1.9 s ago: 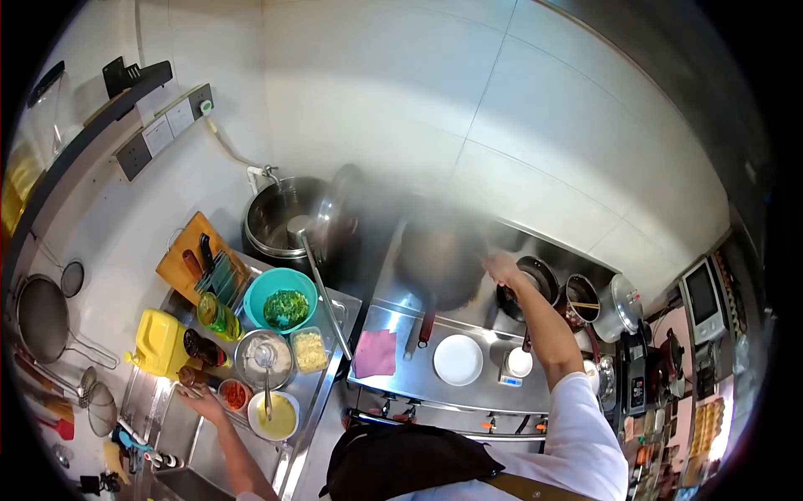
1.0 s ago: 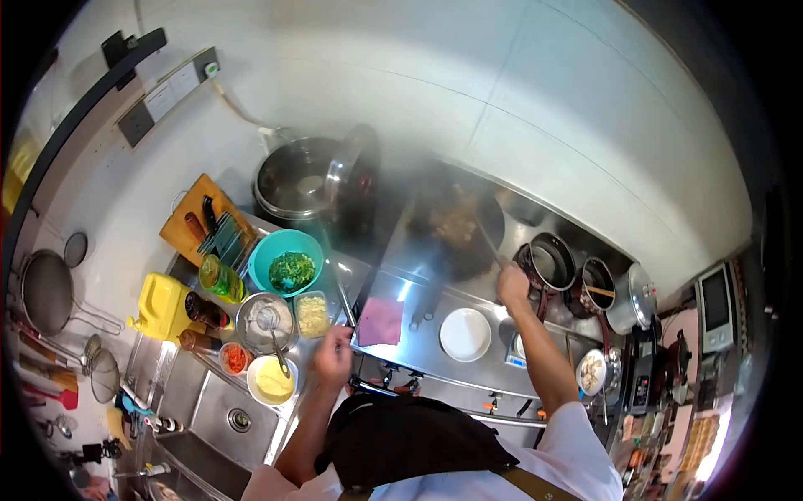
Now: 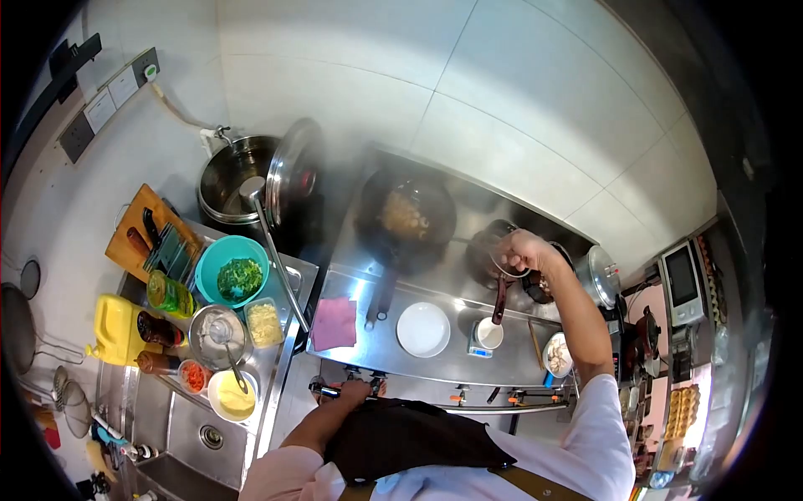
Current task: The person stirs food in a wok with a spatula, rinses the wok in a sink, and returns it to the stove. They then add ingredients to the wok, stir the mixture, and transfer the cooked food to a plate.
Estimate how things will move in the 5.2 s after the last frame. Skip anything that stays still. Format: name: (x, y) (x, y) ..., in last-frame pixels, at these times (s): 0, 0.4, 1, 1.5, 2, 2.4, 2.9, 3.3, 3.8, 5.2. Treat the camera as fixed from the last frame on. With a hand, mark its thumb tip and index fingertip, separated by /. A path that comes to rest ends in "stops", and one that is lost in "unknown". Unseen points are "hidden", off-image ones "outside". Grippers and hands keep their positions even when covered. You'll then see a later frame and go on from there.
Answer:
black wok with a red-brown handle: (405, 217) (405, 217) (408, 221) (406, 221) (410, 223) (415, 239) (411, 259) (416, 246) (410, 235) (412, 233)
long-handled metal wok ladle: (462, 242) (451, 226) (483, 227) (468, 236) (448, 271) (435, 274) (440, 312) (460, 352) (451, 377) (467, 277)
left hand: (367, 395)/(365, 394) (374, 379)/(370, 377) (404, 293)/(399, 294) (396, 300)/(392, 303) (398, 315)/(394, 316) (387, 336)/(380, 336) (366, 350)/(362, 348) (368, 338)/(366, 337) (369, 322)/(366, 324) (373, 324)/(371, 323)
right hand: (503, 245)/(501, 249) (474, 239)/(469, 237) (514, 233)/(516, 237) (492, 243)/(493, 248) (465, 299)/(457, 296) (450, 313)/(446, 305) (455, 356)/(453, 346) (478, 417)/(477, 404) (459, 424)/(466, 412) (488, 308)/(484, 303)

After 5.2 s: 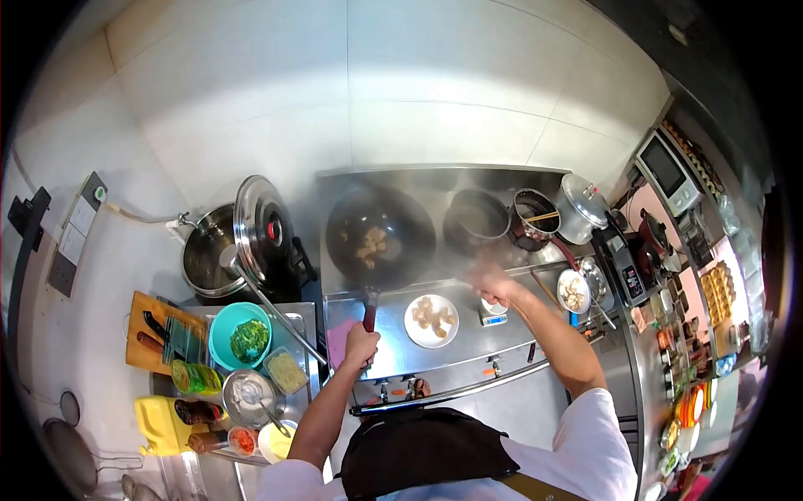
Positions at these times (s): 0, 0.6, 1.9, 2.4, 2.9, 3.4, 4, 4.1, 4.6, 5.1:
long-handled metal wok ladle: (438, 259) (412, 273) (489, 340) (489, 343) (450, 265) (442, 252) (419, 256) (420, 264) (413, 252) (493, 315)
left hand: (374, 334)/(372, 335) (376, 332)/(375, 335) (380, 335)/(379, 336) (377, 336)/(377, 336) (375, 336)/(374, 337) (374, 336)/(371, 337) (372, 333)/(372, 331) (371, 332)/(369, 331) (378, 334)/(375, 334) (385, 304)/(382, 307)
right hand: (469, 280)/(465, 276) (444, 303)/(438, 296) (526, 377)/(520, 366) (521, 382)/(521, 366) (495, 283)/(491, 281) (478, 260)/(472, 260) (462, 272)/(456, 269) (459, 281)/(453, 278) (455, 282)/(448, 278) (535, 350)/(528, 343)

